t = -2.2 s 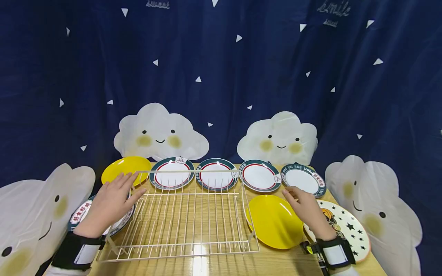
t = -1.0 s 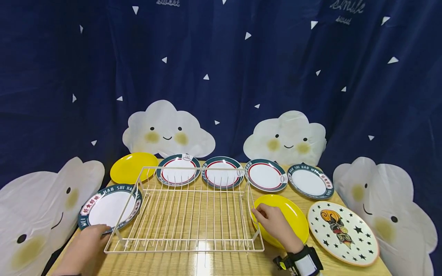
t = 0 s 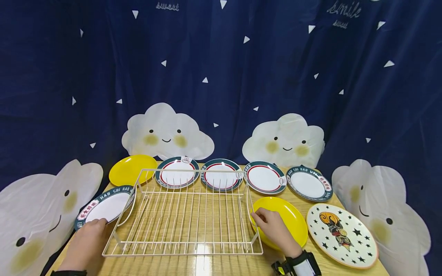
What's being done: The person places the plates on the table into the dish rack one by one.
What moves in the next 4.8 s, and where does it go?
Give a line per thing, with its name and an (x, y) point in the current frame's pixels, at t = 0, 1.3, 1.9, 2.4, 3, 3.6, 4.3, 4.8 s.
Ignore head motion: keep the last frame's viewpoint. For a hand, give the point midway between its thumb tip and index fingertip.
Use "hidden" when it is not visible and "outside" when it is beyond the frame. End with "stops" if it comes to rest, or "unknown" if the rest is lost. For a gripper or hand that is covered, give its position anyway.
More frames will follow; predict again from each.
white plate with lettered teal rim: (105, 209) (123, 172) (167, 177) (207, 198) (216, 206) (225, 202) (245, 192) (247, 197)
left hand: (105, 231) (115, 190) (155, 198) (189, 217) (198, 229) (177, 225) (114, 222) (119, 227)
right hand: (254, 217) (254, 215) (253, 202) (245, 208) (248, 209) (254, 203) (271, 196) (271, 199)

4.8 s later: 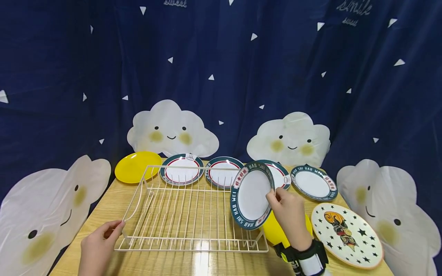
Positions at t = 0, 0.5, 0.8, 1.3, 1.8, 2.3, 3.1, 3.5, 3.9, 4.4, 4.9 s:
white plate with lettered teal rim: (252, 195) (253, 200) (250, 207) (249, 206) (249, 205) (244, 207) stops
yellow plate: (284, 223) (284, 223) (284, 223) (284, 223) (284, 223) (284, 223) (284, 223) (283, 222) (283, 223) (288, 222) (300, 211)
right hand: (278, 198) (270, 203) (267, 206) (264, 207) (265, 209) (285, 216) (307, 246) (306, 246) (307, 246) (313, 237) (327, 228)

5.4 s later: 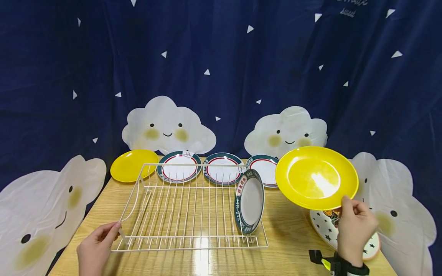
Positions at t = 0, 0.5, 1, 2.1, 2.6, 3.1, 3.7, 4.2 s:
yellow plate: (316, 178) (293, 165) (261, 184) (247, 206) (242, 203) stops
right hand: (345, 202) (330, 182) (287, 192) (263, 200) (258, 201) (257, 201) (272, 194) (306, 198)

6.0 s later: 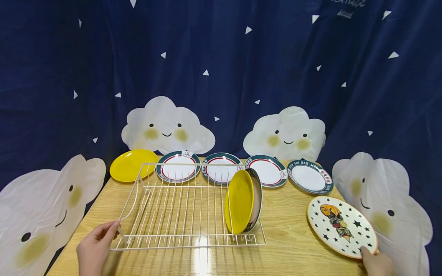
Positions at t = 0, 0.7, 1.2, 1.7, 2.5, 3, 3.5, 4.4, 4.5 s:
cartoon plate with black stars: (342, 227) (342, 227) (343, 224) (345, 217) (328, 181) (277, 180) (245, 191) (236, 198) (234, 200)
right hand: (368, 253) (363, 249) (364, 242) (368, 232) (361, 198) (311, 194) (269, 196) (250, 194) (248, 194)

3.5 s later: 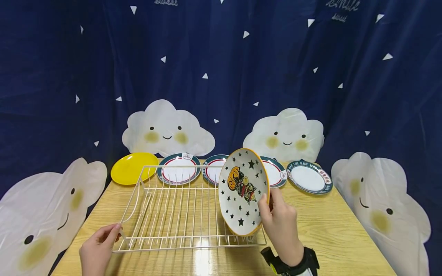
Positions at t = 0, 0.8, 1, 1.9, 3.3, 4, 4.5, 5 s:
cartoon plate with black stars: (244, 192) (235, 199) stops
right hand: (267, 197) (249, 195) (247, 195) (249, 193) (281, 191) (276, 187) (278, 187) (280, 182)

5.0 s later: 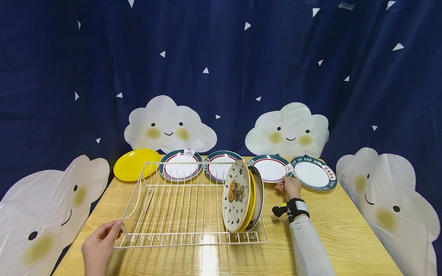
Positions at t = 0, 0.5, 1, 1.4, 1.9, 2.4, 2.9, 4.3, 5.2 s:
teal-rimmed plate with red ring: (270, 169) (278, 163) (282, 142) (267, 146) (242, 174) (232, 195) (227, 200) stops
right hand: (283, 179) (294, 173) (303, 158) (296, 158) (269, 175) (246, 187) (240, 189) (252, 180) (300, 185)

